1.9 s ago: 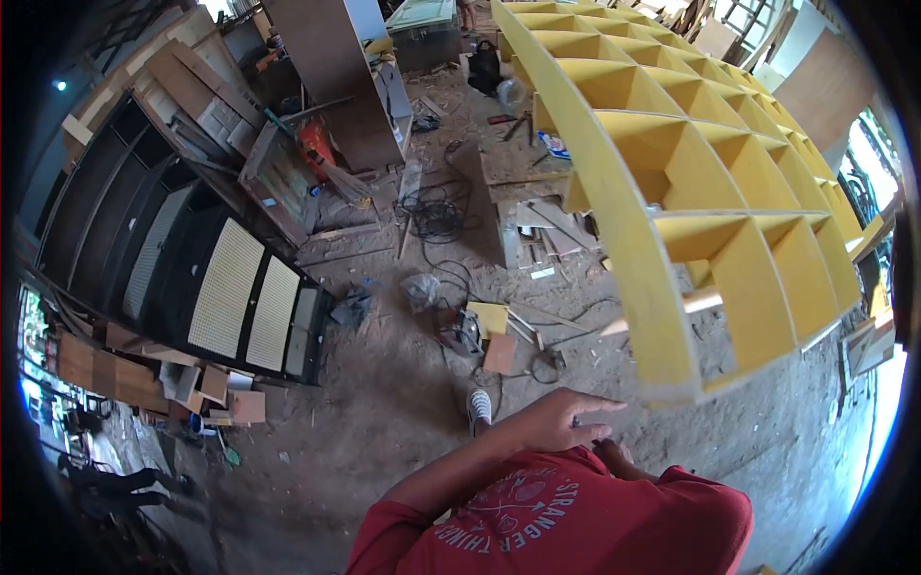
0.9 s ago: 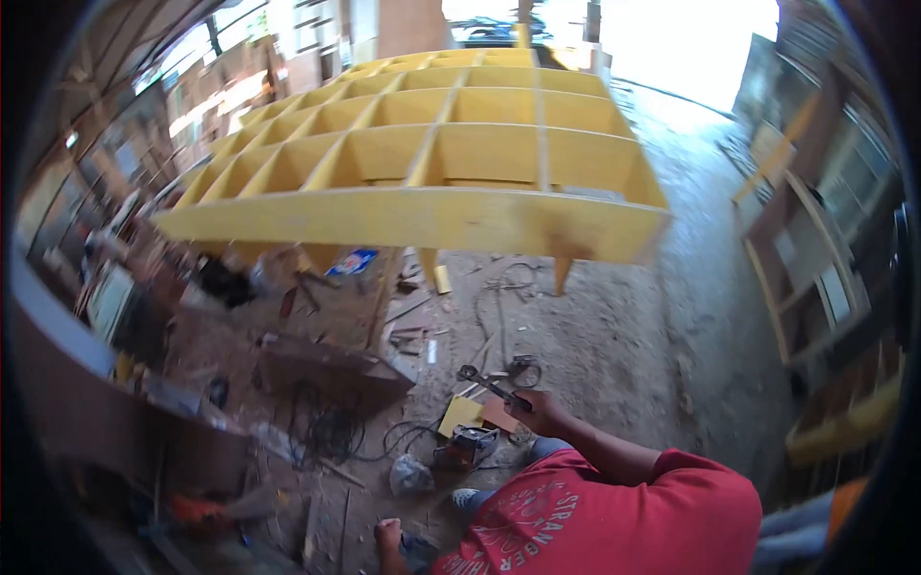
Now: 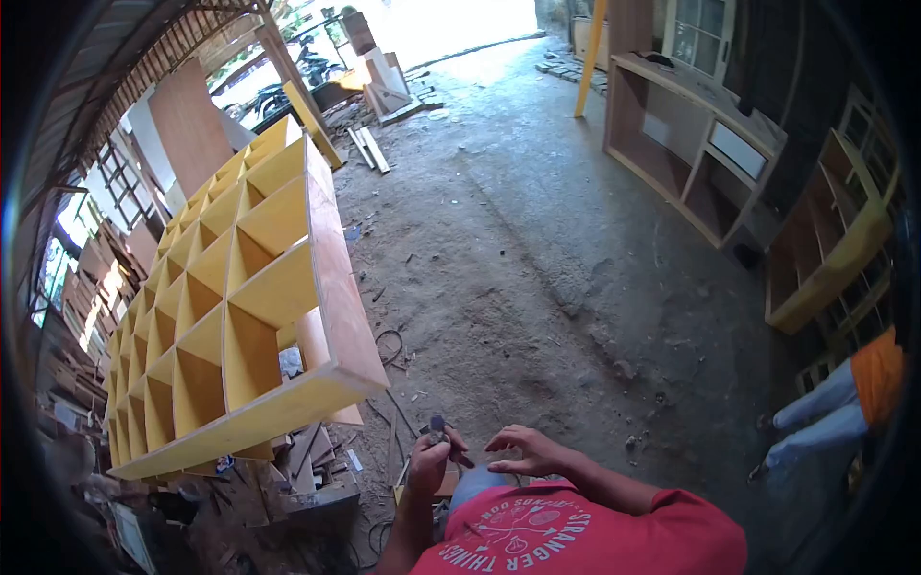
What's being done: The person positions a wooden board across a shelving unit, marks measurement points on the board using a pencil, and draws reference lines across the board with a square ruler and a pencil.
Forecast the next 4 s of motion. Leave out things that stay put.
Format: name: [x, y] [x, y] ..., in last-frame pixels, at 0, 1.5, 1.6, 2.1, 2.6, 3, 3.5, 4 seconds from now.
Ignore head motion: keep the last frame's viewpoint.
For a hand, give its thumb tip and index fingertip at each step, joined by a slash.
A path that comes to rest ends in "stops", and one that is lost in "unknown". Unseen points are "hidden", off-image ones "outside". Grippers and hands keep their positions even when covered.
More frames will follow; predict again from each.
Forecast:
claw hammer: [448, 440] [507, 90] [505, 85] [494, 49] [448, 40] [397, 46] [340, 78] [297, 103]
left hand: [443, 446]/[462, 446] [515, 88]/[513, 93] [513, 82]/[511, 87] [505, 46]/[504, 50] [451, 38]/[455, 40] [400, 43]/[403, 44] [344, 77]/[345, 78] [300, 100]/[301, 102]
right hand: [493, 471]/[490, 451] [542, 69]/[542, 70] [544, 69]/[543, 70] [528, 47]/[528, 49] [467, 53]/[466, 57] [411, 51]/[414, 57] [349, 76]/[348, 79] [315, 93]/[317, 95]

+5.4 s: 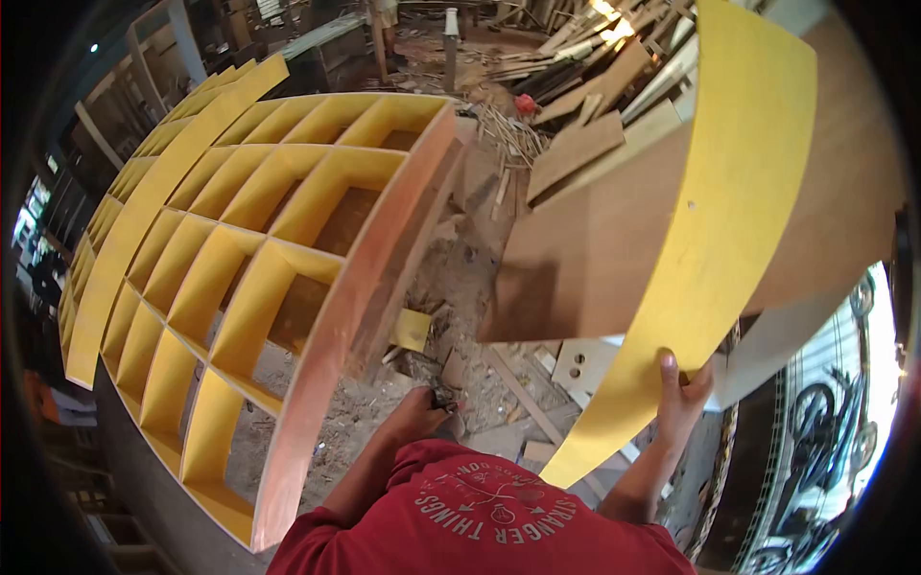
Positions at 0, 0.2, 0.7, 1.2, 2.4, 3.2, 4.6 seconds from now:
claw hammer: [443, 402] [420, 330] [446, 185] [482, 87] [440, 55] [369, 49] [298, 50]
long yellow wooden board: [708, 259] [715, 207] [657, 183] [624, 121] [512, 38] [397, 30] [245, 95]
left hand: [462, 406]/[449, 408] [437, 337]/[430, 340] [463, 180]/[463, 181] [494, 76]/[490, 78] [433, 48]/[429, 51] [359, 45]/[353, 51] [291, 51]/[291, 54]
right hand: [667, 353]/[682, 335] [657, 258]/[677, 247] [763, 130]/[766, 140] [766, 131]/[769, 142] outside outside [230, 62]/[226, 66]

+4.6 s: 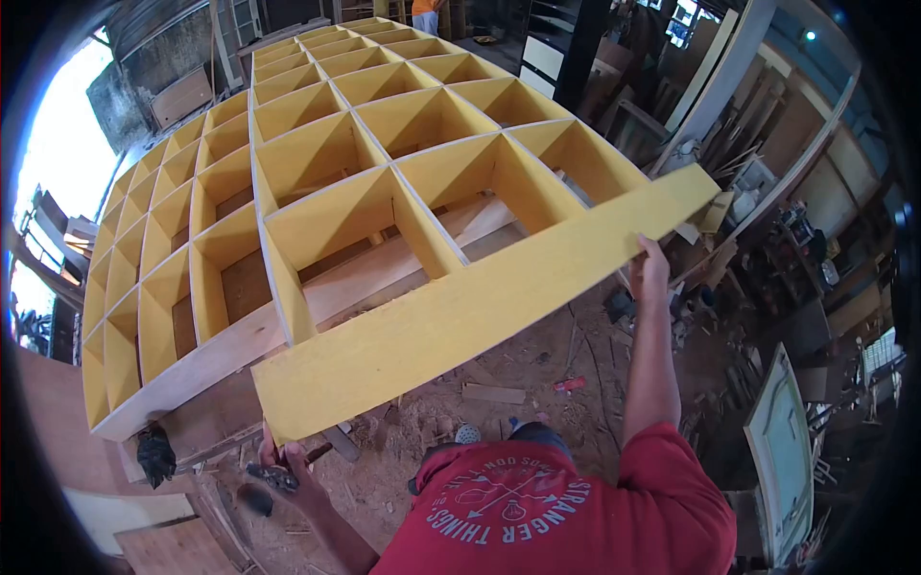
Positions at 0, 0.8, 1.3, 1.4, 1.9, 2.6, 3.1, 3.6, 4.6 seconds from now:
claw hammer: [288, 469] [331, 455] [319, 451] stops
long yellow wooden board: [497, 298] [507, 269] [492, 269] [493, 267] [509, 263] [506, 264] [502, 265] [496, 267] [538, 247]
left hand: [285, 444]/[264, 428] [337, 413]/[298, 412] [316, 420]/[301, 413] [312, 417]/[300, 410] [310, 417]/[305, 413] [308, 421]/[308, 418] [308, 420]/[306, 417] [309, 422]/[309, 421] [300, 427]/[297, 430]
right hand: [642, 236]/[638, 227] [582, 277]/[586, 234] [578, 271]/[573, 242] [580, 273]/[575, 244] [578, 260]/[577, 243] [574, 258]/[572, 241] [573, 260]/[572, 240] [584, 249]/[584, 230] [615, 248]/[625, 209]

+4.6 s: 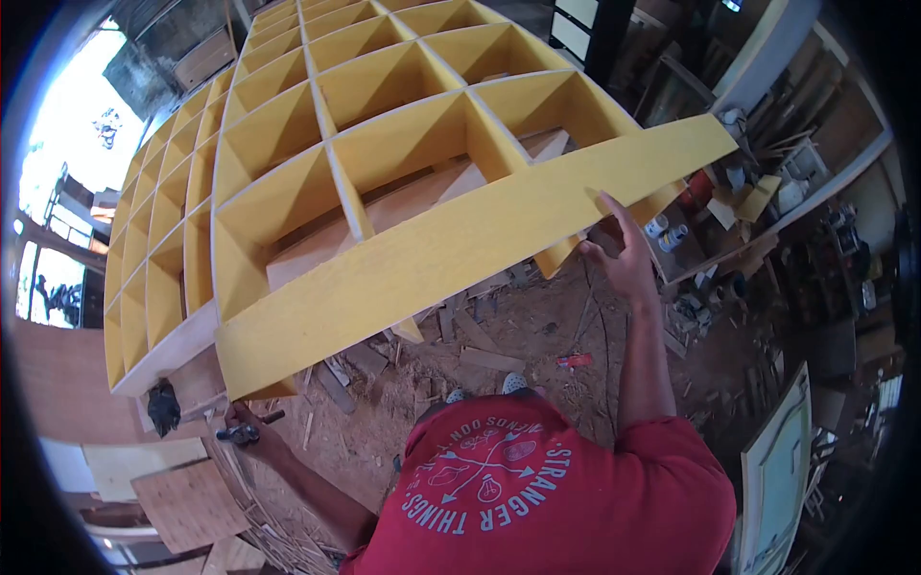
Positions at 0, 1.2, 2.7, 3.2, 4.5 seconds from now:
claw hammer: [249, 428] [246, 430] [282, 430] [346, 449] hidden
long yellow wooden board: [482, 237] [495, 235] [410, 272] [430, 259] [430, 259]
left hand: [235, 405]/[237, 405] [234, 406]/[238, 404] [236, 408]/[239, 404] [322, 458]/[334, 449] [354, 440]/[338, 425]
right hand: [578, 250]/[604, 195] [581, 244]/[606, 203] [587, 240]/[606, 203] [564, 271]/[592, 243] [473, 274]/[471, 255]

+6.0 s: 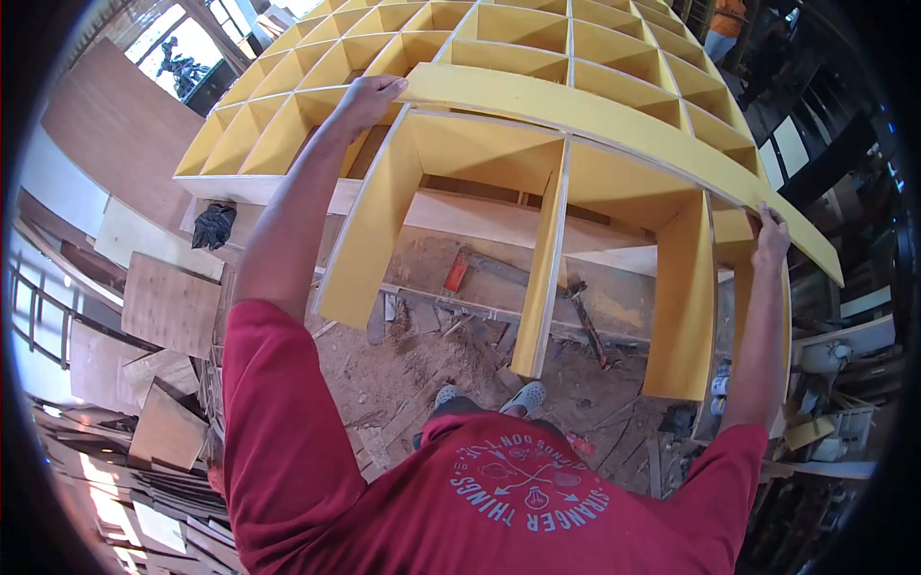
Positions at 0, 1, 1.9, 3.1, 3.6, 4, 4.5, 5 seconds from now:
long yellow wooden board: [633, 126] [642, 153] [649, 158] [637, 147] [649, 146] [655, 144] [780, 222] [780, 222]
left hand: [406, 81]/[405, 85] [401, 90]/[399, 88] [411, 114]/[406, 93] [422, 113]/[410, 94] [420, 114]/[409, 94] [414, 121]/[399, 91] [772, 381]/[776, 352] [799, 366]/[805, 339]
right hand: [762, 202]/[763, 204] [756, 208]/[765, 203] [721, 208]/[727, 176] [720, 202]/[728, 178] [718, 205]/[729, 190] [785, 310]/[792, 300] [789, 410]/[791, 388] [792, 385]/[786, 372]

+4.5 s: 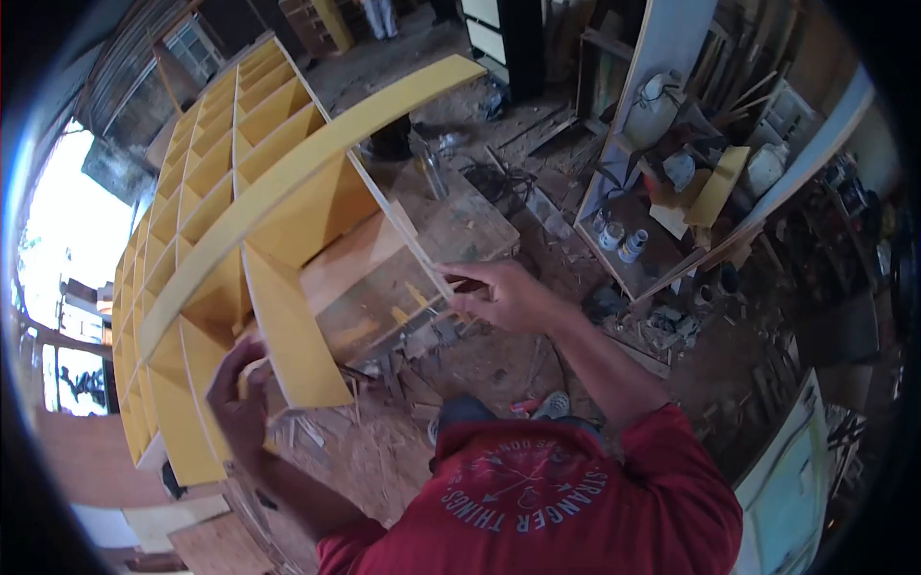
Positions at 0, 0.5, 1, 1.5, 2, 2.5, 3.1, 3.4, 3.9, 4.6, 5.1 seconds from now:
metal square ruler: hidden hidden hidden [350, 115] [350, 115] [350, 115] [350, 115] [350, 114] [351, 93] [355, 58] [469, 110]
left hand: [258, 368]/[246, 342] [417, 245]/[393, 213] [401, 197]/[364, 175] [373, 187]/[364, 203] [372, 195]/[355, 215] [476, 189]/[479, 201] [507, 134]/[512, 139] [513, 155]/[519, 161] [546, 207]/[550, 214] [536, 244]/[540, 253] [606, 296]/[608, 302]
right hand: [453, 302]/[441, 272] [533, 224]/[520, 218] [515, 103]/[504, 103] [473, 54]/[464, 56] [393, 80]/[391, 84] [342, 108]/[335, 108] [330, 103]/[329, 103] [359, 110]/[353, 109] [369, 127]/[363, 118] [357, 44]/[359, 36] [474, 102]/[474, 106]

